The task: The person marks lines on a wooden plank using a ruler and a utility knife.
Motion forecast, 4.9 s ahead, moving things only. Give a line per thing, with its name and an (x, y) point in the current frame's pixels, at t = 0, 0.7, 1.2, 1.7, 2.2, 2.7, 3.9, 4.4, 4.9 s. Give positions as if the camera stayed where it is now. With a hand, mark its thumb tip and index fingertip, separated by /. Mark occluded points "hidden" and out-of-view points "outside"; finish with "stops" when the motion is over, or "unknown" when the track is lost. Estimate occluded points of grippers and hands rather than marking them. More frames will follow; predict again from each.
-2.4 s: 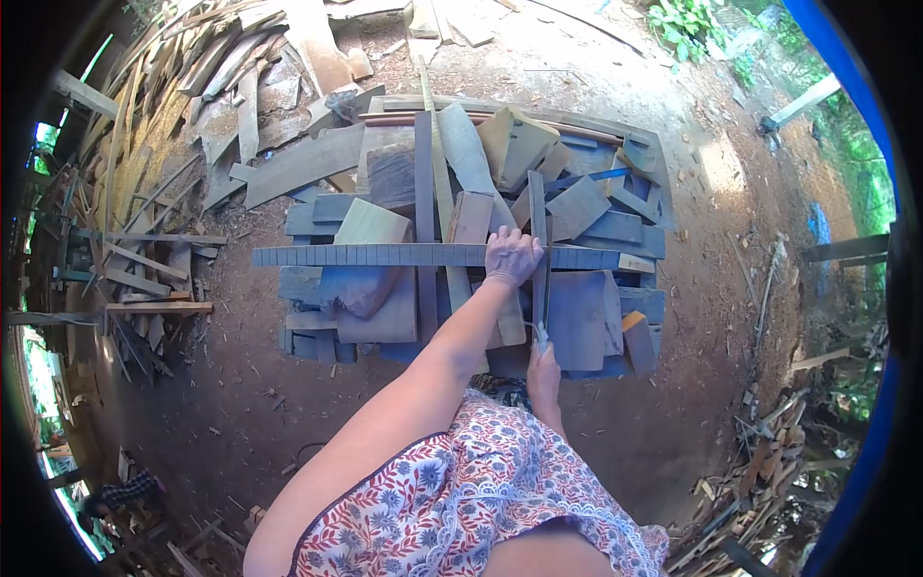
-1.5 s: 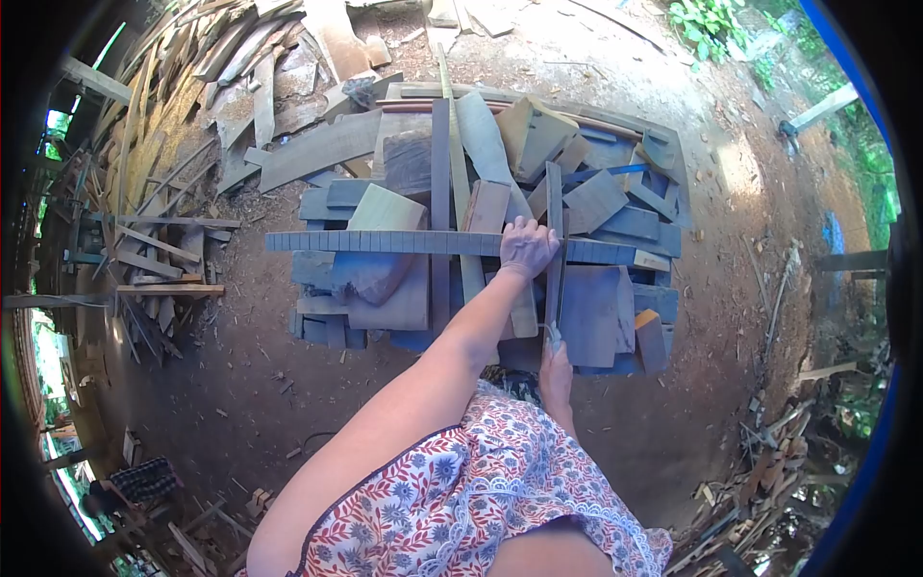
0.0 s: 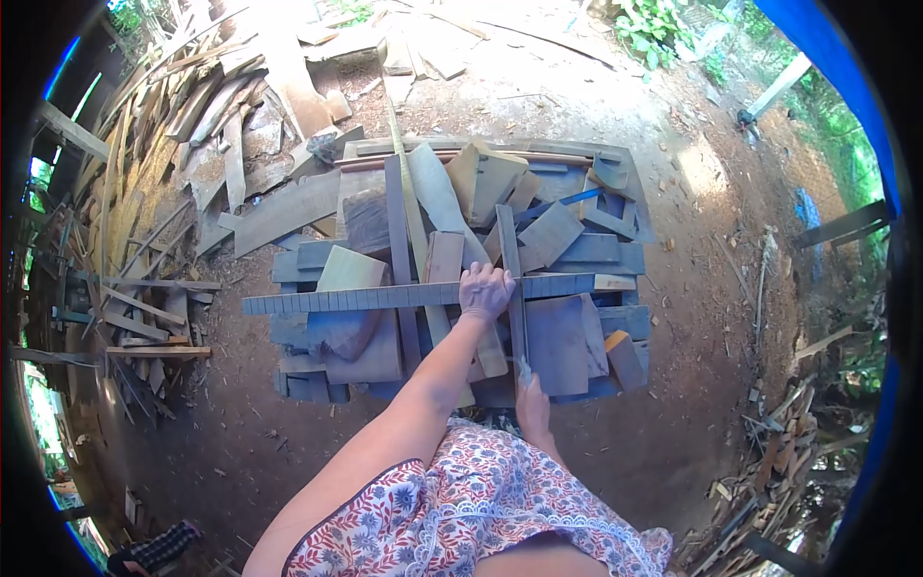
thin saw-like knife with a white wrapped handle: (525, 362) (525, 335) (525, 361) (525, 361) (522, 336) (522, 353) (521, 368) (517, 356) (520, 343)
right hand: (521, 377)/(529, 377) (524, 357)/(531, 357) (524, 378)/(531, 379) (524, 380)/(530, 382) (521, 361)/(530, 363) (522, 376)/(530, 377) (520, 386)/(527, 385) (514, 372)/(521, 373) (526, 360)/(525, 367)

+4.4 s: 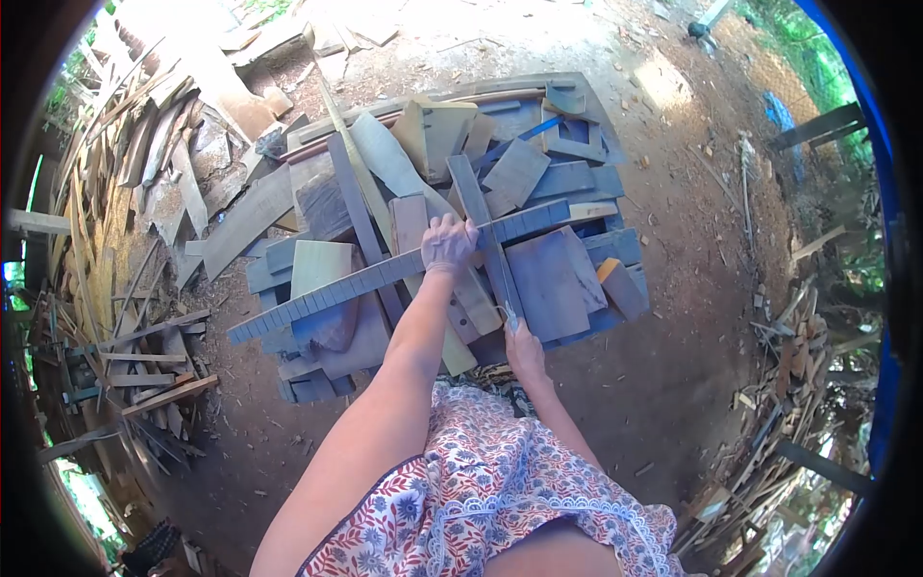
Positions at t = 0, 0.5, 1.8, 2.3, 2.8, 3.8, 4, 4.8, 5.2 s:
thin saw-like knife with a white wrapped handle: (508, 307) (507, 294) (510, 310) (508, 302) (505, 284) stops
orange-brown wooden block with a notch: (622, 287) (622, 287) (622, 287) (622, 287) (622, 287) (620, 284) (624, 286) (644, 327) (640, 312)
right hand: (508, 325)/(515, 324) (517, 310)/(518, 317) (519, 324)/(521, 331) (518, 319)/(520, 327) (515, 302)/(518, 310) (622, 306)/(646, 274) (616, 306)/(646, 279) (671, 332)/(639, 314) (667, 315)/(636, 302)

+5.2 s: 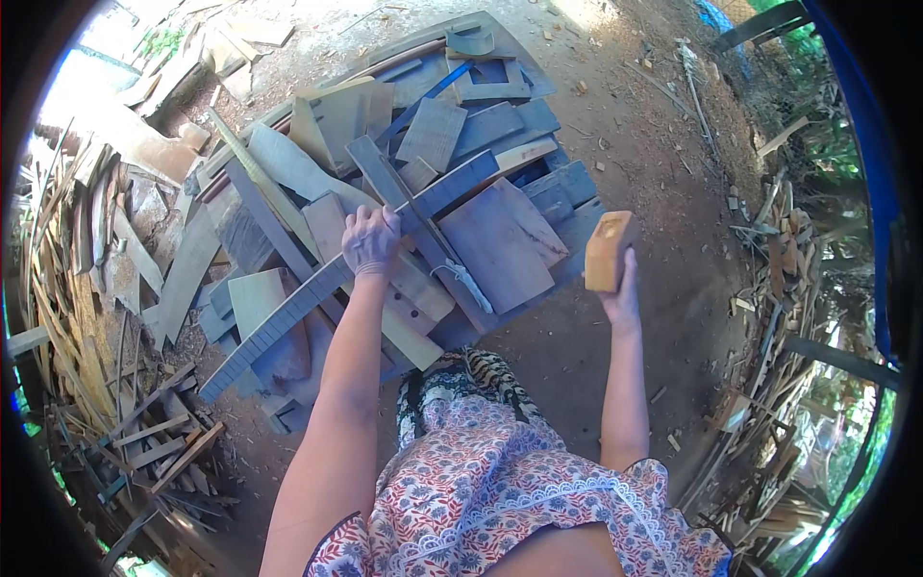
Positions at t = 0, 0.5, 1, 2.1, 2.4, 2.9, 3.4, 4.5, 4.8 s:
thin saw-like knife with a white wrapped handle: (448, 261) (448, 261) (451, 264) (436, 240) (437, 245) (429, 236) (443, 253) (433, 239) (440, 243)
orange-brown wooden block with a notch: (609, 251) (571, 209) (577, 217) stops
left hand: (387, 209)/(382, 221) (384, 209)/(382, 219) (387, 210)/(381, 222) (399, 216)/(390, 219) (393, 214)/(387, 218) (392, 213)/(386, 218) (391, 213)/(384, 217) (404, 221)/(392, 223) (392, 218)/(380, 219)
right hand: (639, 253)/(599, 245) (546, 219)/(577, 199) (466, 288)/(471, 276) (457, 268)/(460, 263) (458, 273)/(463, 268) (455, 268)/(459, 265) (464, 284)/(469, 280) (457, 277)/(460, 264) (465, 278)/(466, 267)

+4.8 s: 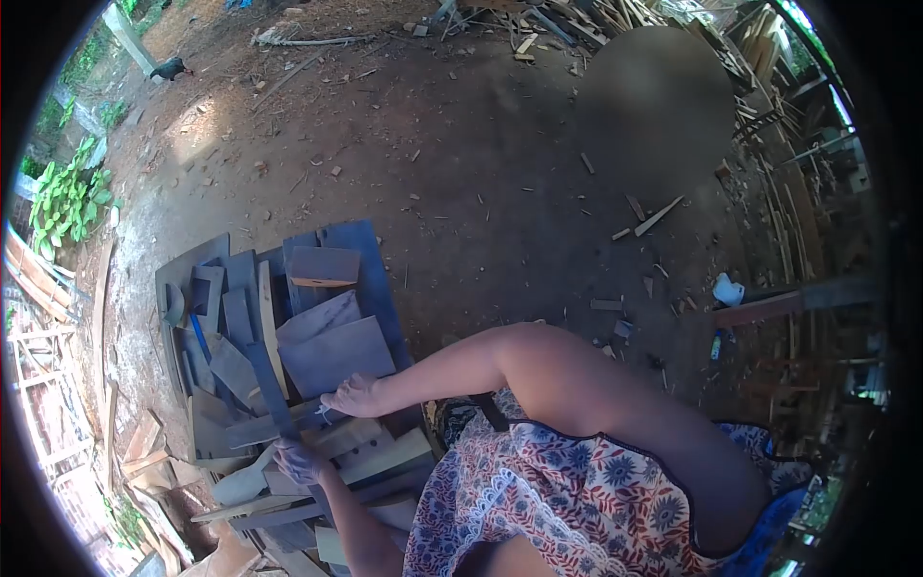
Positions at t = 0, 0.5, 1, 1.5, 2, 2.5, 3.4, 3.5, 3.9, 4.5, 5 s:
thin saw-like knife with a white wrapped handle: (312, 411) (308, 418) (312, 422) (321, 416) (328, 413) (322, 415) (319, 414) (329, 414) (346, 406) (357, 407) (356, 413)
right hand: (343, 401)/(335, 397) (344, 412)/(335, 406) (352, 419)/(340, 412) (355, 411)/(343, 404) (364, 409)/(356, 404) (356, 408)/(348, 404) (356, 407)/(345, 402) (364, 406)/(354, 401) (384, 396)/(372, 390) (390, 396)/(384, 391) (392, 403)/(386, 398)

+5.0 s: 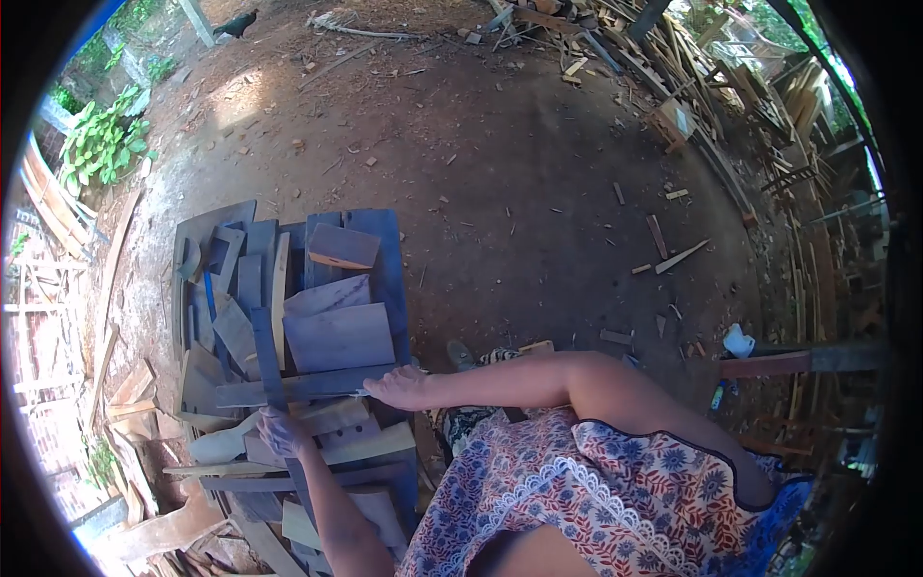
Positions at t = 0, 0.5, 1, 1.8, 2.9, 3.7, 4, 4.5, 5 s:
thin saw-like knife with a white wrapped handle: (348, 394) (335, 390) (311, 393) (322, 391) (333, 393) (327, 391) (348, 391) (334, 390) (333, 389)
right hand: (385, 391)/(380, 385) (368, 390)/(367, 385) (348, 390)/(345, 385) (362, 387)/(359, 381) (370, 389)/(370, 383) (364, 389)/(364, 383) (384, 386)/(381, 381) (371, 385)/(371, 382) (369, 385)/(368, 379)

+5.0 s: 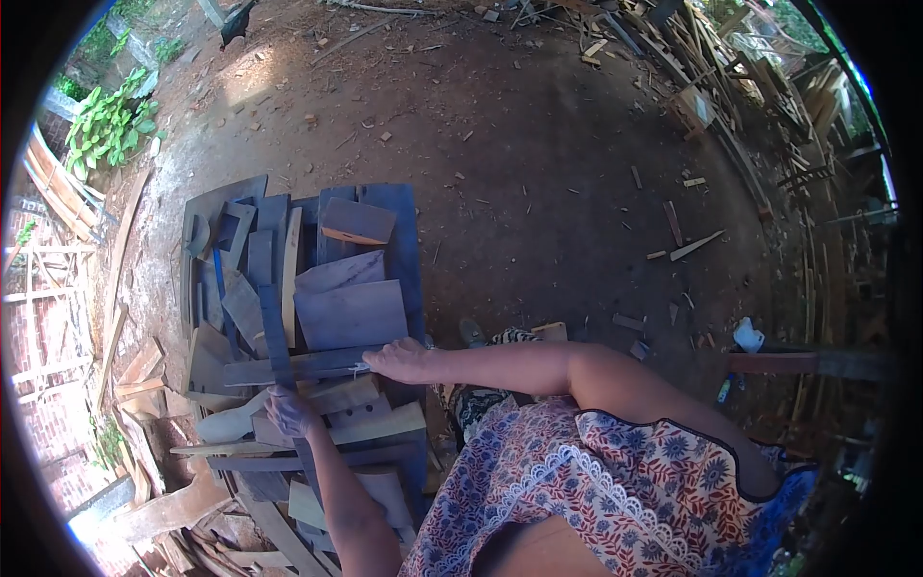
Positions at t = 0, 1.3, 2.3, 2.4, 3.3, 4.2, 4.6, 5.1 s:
thin saw-like knife with a white wrapped handle: (345, 368) (366, 368) (369, 368) (350, 371) (357, 369) stops
right hand: (381, 365)/(381, 358) (395, 366)/(398, 361) (401, 367)/(402, 361) (380, 370)/(384, 362) (384, 371)/(387, 362) (388, 364)/(392, 356) (379, 366)/(383, 357) (389, 366)/(390, 360)

